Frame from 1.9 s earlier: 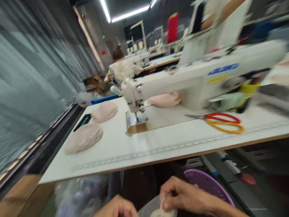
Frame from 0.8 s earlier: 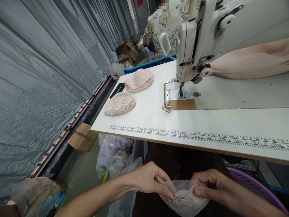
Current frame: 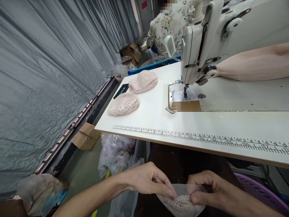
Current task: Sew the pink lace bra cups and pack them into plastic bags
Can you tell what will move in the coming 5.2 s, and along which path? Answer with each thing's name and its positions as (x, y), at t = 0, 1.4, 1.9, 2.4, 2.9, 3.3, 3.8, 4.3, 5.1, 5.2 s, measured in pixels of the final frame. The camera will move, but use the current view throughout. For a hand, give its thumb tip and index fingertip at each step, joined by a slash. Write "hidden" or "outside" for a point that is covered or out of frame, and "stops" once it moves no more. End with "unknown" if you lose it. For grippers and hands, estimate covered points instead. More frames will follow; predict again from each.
pink lace bra cup with sheer mesh lining: (182, 202) (181, 203) (181, 203) (178, 208) (179, 209) (178, 205) (176, 194) (177, 194) (175, 197) (174, 198)
left hand: (178, 197)/(178, 196) (164, 205)/(170, 202) (170, 205)/(175, 199) (165, 208)/(171, 206) (171, 213)/(176, 208) (171, 207)/(175, 204) (180, 208)/(175, 194) (177, 208)/(172, 193) (174, 199)/(177, 197) (171, 196)/(175, 196)

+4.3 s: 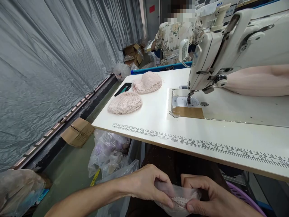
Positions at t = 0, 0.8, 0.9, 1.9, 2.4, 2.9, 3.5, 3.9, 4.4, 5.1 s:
pink lace bra cup with sheer mesh lining: (180, 201) (177, 203) (176, 204) (173, 210) (175, 208) (174, 206) (172, 209) (171, 207) (177, 209) (182, 209)
left hand: (180, 216)/(172, 199) (176, 205)/(178, 203) (173, 202)/(176, 203) (170, 210)/(170, 208) outside/(172, 211) (173, 214)/(174, 212) (167, 207)/(170, 203) (164, 206)/(169, 204) outside/(177, 209) (176, 213)/(175, 209)
right hand: (181, 205)/(191, 209) (182, 208)/(187, 214) (184, 206)/(188, 213) (181, 206)/(191, 216) (181, 206)/(192, 216) (183, 211)/outside (183, 208)/outside (183, 206)/(192, 216) (185, 208)/outside (192, 214)/(197, 216)

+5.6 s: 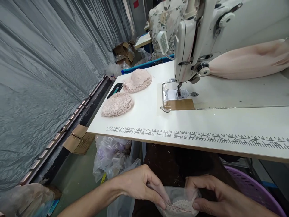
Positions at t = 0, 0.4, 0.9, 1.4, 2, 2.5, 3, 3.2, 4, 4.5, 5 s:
pink lace bra cup with sheer mesh lining: (179, 204) (183, 201) (179, 200) (176, 200) (173, 205) (174, 205) (174, 205) (174, 206) (171, 198) (171, 202) (192, 140)
pink lace fabric piece: (117, 104) (117, 104) (117, 104) (117, 104) (117, 104) (117, 104) (117, 104) (117, 104) (117, 104) (117, 104) (132, 117)
left hand: (172, 214)/(173, 204) (183, 214)/(181, 203) (177, 213)/(178, 199) (173, 204)/(174, 197) (166, 199)/(172, 198) (163, 214)/(172, 203) (163, 211)/(171, 203) (164, 211)/(172, 202) (171, 200)/(172, 195) (179, 214)/(159, 192) (122, 89)/(117, 99)
right hand: (189, 202)/(192, 205) (188, 203)/(193, 205) (182, 197)/(193, 200) (182, 191)/(184, 200) (179, 200)/(189, 206) (180, 199)/(189, 208) (180, 198)/(189, 207) (181, 199)/(189, 206) (184, 192)/(180, 179) (191, 186)/(196, 193) (213, 105)/(205, 116)

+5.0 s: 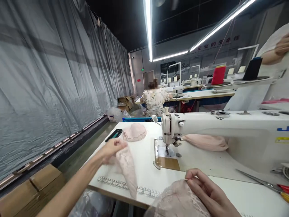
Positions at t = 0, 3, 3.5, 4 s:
pink lace bra cup with sheer mesh lining: (178, 202) outside outside (187, 174)
pink lace fabric piece: (128, 167) (129, 155) stops
left hand: (131, 143)/(123, 148) outside outside (175, 175)/(173, 176)
right hand: (186, 172)/(185, 180) outside unknown

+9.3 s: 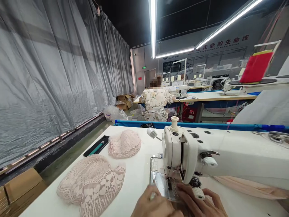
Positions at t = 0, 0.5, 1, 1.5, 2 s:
pink lace bra cup with sheer mesh lining: (178, 208) outside outside hidden hidden

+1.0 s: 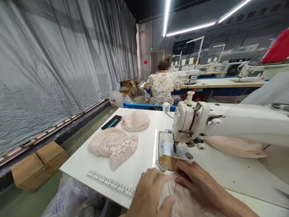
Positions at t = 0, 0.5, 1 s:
pink lace bra cup with sheer mesh lining: (183, 198) outside outside
right hand: (177, 173)/(180, 178) outside outside

